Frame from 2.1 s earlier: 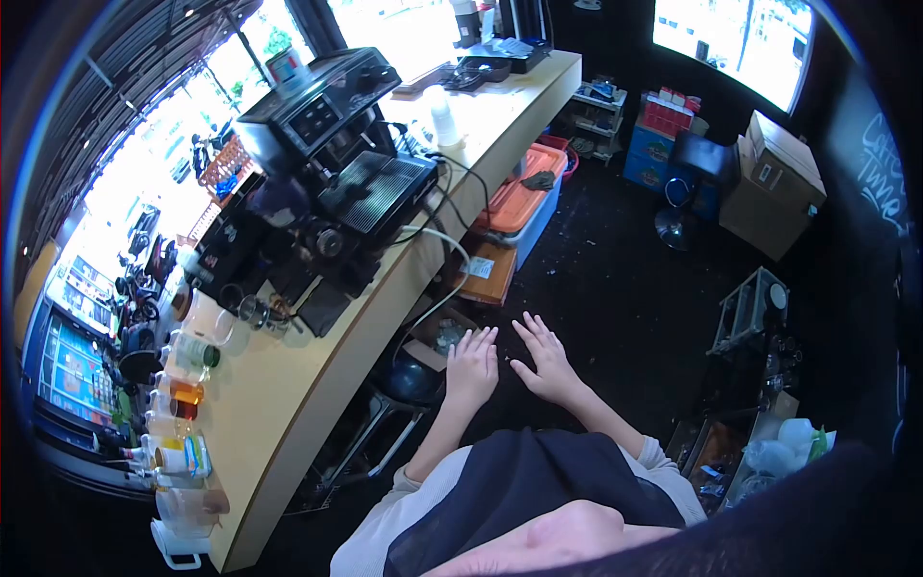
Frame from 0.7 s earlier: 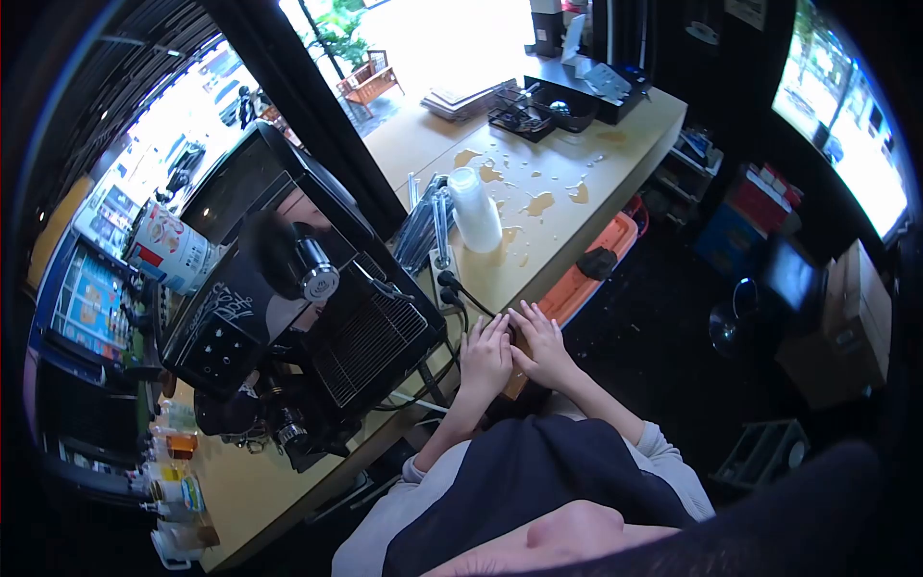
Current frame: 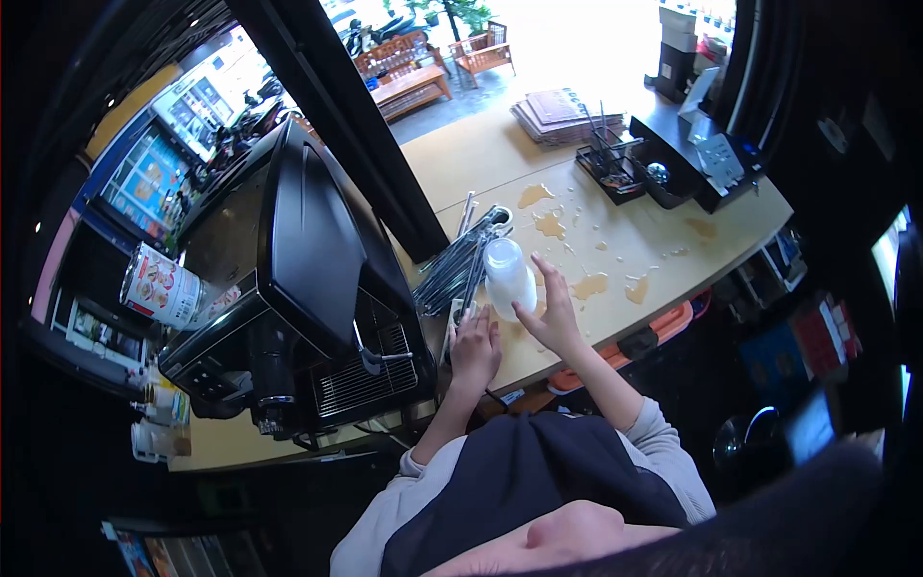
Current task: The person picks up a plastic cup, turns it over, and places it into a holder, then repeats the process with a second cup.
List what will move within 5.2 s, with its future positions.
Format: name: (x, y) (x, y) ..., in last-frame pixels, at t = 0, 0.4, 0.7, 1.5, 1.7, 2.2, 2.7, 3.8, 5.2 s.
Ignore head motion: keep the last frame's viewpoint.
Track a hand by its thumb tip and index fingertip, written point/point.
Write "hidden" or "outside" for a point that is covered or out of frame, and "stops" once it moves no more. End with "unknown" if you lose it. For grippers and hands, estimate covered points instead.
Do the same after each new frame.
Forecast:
clear plastic cup: (506, 271) (502, 271) (510, 275) (505, 262) (508, 265) (513, 270) (512, 268) (581, 262) outside
left hand: (493, 322)/(485, 305) (530, 309)/(478, 283) (537, 306)/(489, 284) (537, 313)/(490, 286) (535, 311)/(485, 286) (541, 308)/(490, 283) (541, 308)/(490, 284) (518, 316)/(485, 297) outside
right hand: (517, 300)/(534, 253) (490, 288)/(501, 248) (501, 290)/(507, 251) (497, 274)/(498, 230) (501, 279)/(504, 233) (506, 280)/(510, 238) (503, 277)/(508, 236) (572, 260)/(591, 220) outside

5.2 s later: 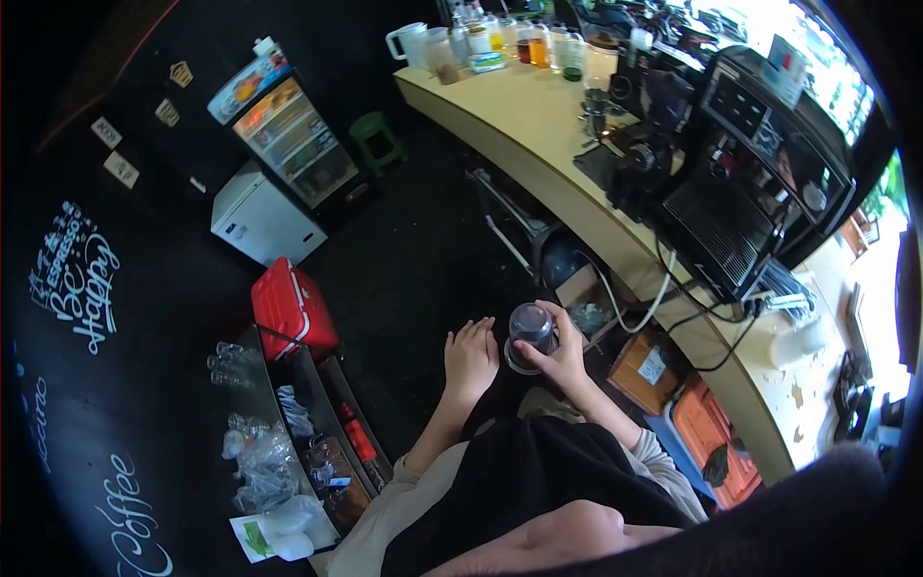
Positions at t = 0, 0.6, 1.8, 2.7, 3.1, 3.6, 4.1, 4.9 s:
clear plastic cup: (529, 335) (465, 225) (458, 103) (523, 79) (582, 33) (632, 20) (641, 36) (641, 41)
left hand: (488, 331)/(490, 316) (442, 244)/(440, 233) (442, 97)/(450, 93) (512, 77)/(523, 76) (545, 68)/(555, 67) (577, 53)/(586, 52) (592, 49)/(600, 49) (558, 67)/(571, 63)
right hand: (516, 342)/(538, 298) (447, 231)/(472, 191) (446, 103)/(472, 89) (509, 79)/(538, 67) (569, 33)/(593, 22) (627, 20)/(640, 8) (632, 38)/(645, 27) (537, 63)/(564, 49)

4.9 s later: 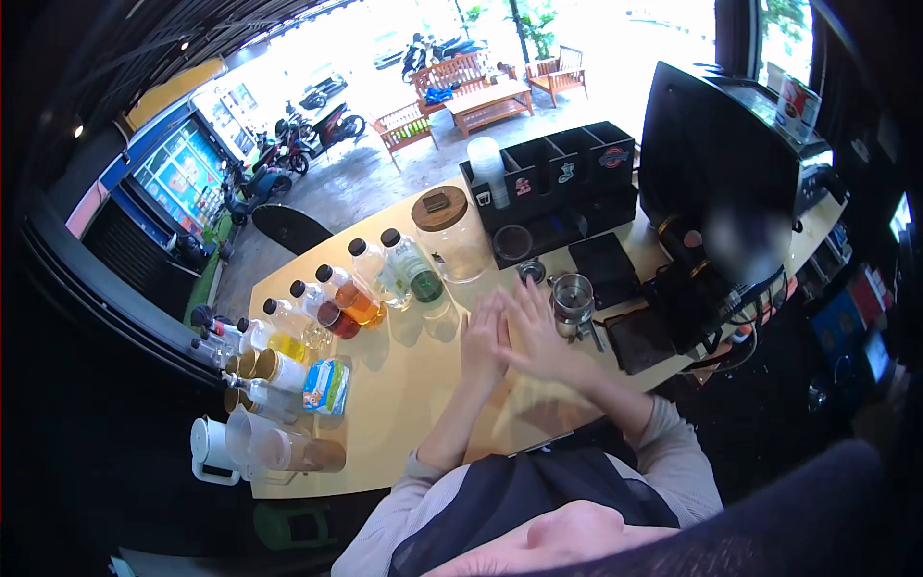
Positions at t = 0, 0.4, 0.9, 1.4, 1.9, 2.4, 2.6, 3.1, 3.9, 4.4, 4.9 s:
left hand: (504, 316)/(500, 290) (497, 453)/(497, 424) (534, 512)/(536, 484) (679, 526)/(697, 500) (780, 490)/(794, 467) (806, 457)/(814, 436) (815, 429)/(819, 408) (838, 325)/(838, 308) (804, 240)/(793, 226) (791, 228)/(775, 209) (790, 231)/(771, 214)
right hand: (497, 349)/(504, 286) (497, 475)/(513, 421) (536, 533)/(562, 494) (660, 547)/(701, 517) (781, 507)/(807, 480) (806, 468)/(819, 442) (813, 437)/(825, 413) (836, 335)/(840, 315) (820, 252)/(818, 229) (798, 210)/(798, 182) (797, 203)/(794, 184)

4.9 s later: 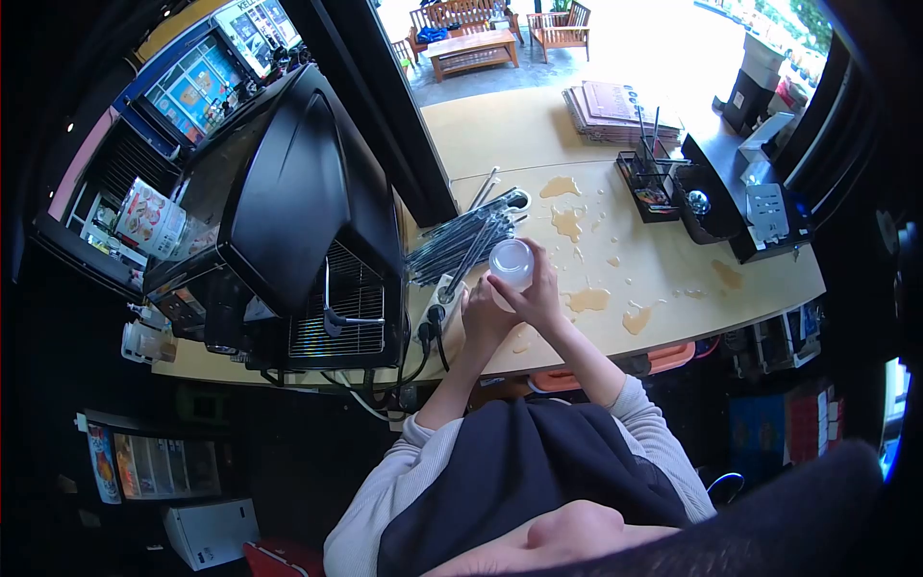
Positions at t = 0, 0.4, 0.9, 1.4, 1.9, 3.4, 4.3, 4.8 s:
clear plastic cup: (511, 268) (512, 255) (552, 283) (544, 322) (527, 333) (339, 488) (279, 523) (230, 481)
left hand: (532, 307)/(493, 269) (533, 309)/(492, 271) (534, 326)/(477, 267) (544, 343)/(497, 278) (535, 354)/(502, 308) (347, 503)/(304, 487) (291, 536)/(266, 527) (242, 494)/(221, 484)
right hand: (490, 274)/(522, 234) (490, 271)/(517, 221) (524, 302)/(576, 247) (520, 344)/(561, 290) (507, 357)/(543, 306) (330, 520)/(320, 478) (279, 547)/(258, 517) (227, 502)/(212, 470)

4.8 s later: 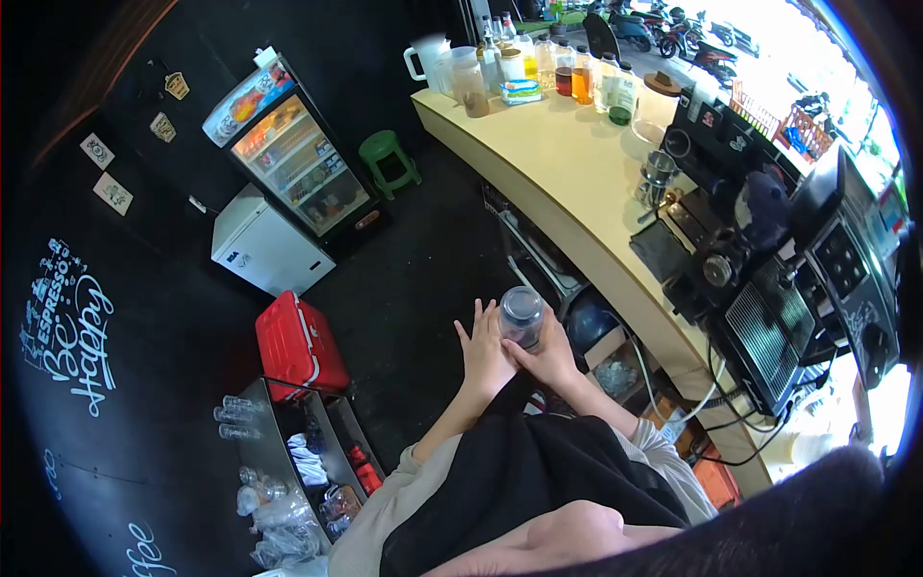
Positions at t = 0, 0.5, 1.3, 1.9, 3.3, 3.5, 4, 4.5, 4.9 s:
clear plastic cup: (521, 317) (520, 261) (503, 187) (522, 177) (664, 90) (678, 85) (707, 71) (713, 81) (709, 92)
left hand: (513, 342)/(496, 304) (517, 289)/(501, 253) (500, 212)/(493, 182) (512, 199)/(520, 171) (645, 112)/(655, 89) (658, 96)/(663, 85) unknown
right hand: (505, 340)/(536, 292) (504, 280)/(530, 241) (484, 196)/(520, 174) (502, 182)/(539, 168) (642, 91)/(678, 88) (657, 83)/(691, 85) (688, 68)/(721, 73) (695, 79)/(729, 82) (696, 70)/(721, 71)

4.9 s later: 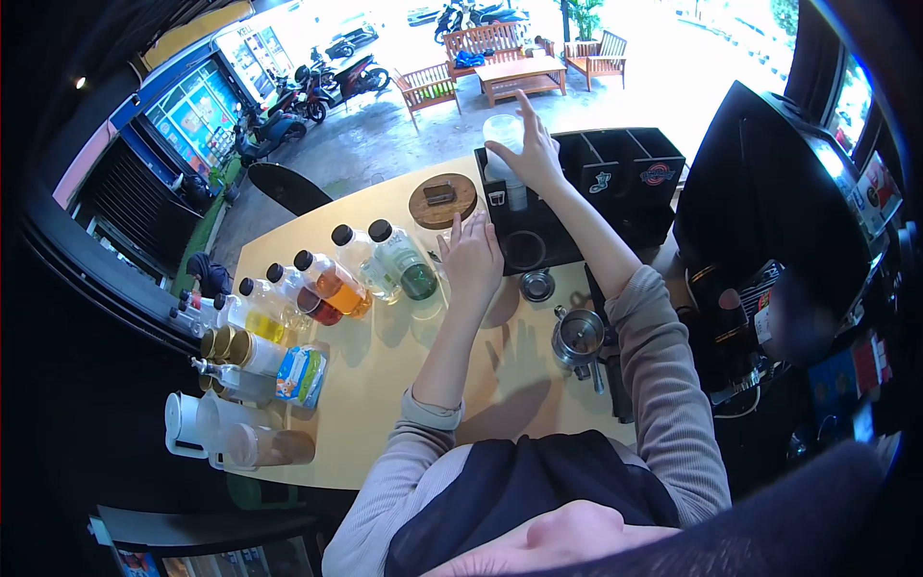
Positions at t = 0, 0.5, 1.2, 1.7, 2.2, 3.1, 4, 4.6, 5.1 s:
left hand: (489, 222)/(480, 209) (490, 229)/(484, 214) (497, 296)/(493, 268) (519, 401)/(513, 370) (549, 482)/(547, 450) outside/(667, 553) unknown
right hand: (487, 139)/(514, 103) (495, 152)/(499, 125) (509, 301)/(506, 245) (527, 410)/(524, 373) (555, 489)/(561, 455) outside/(679, 568) (786, 528)/(801, 506) unknown

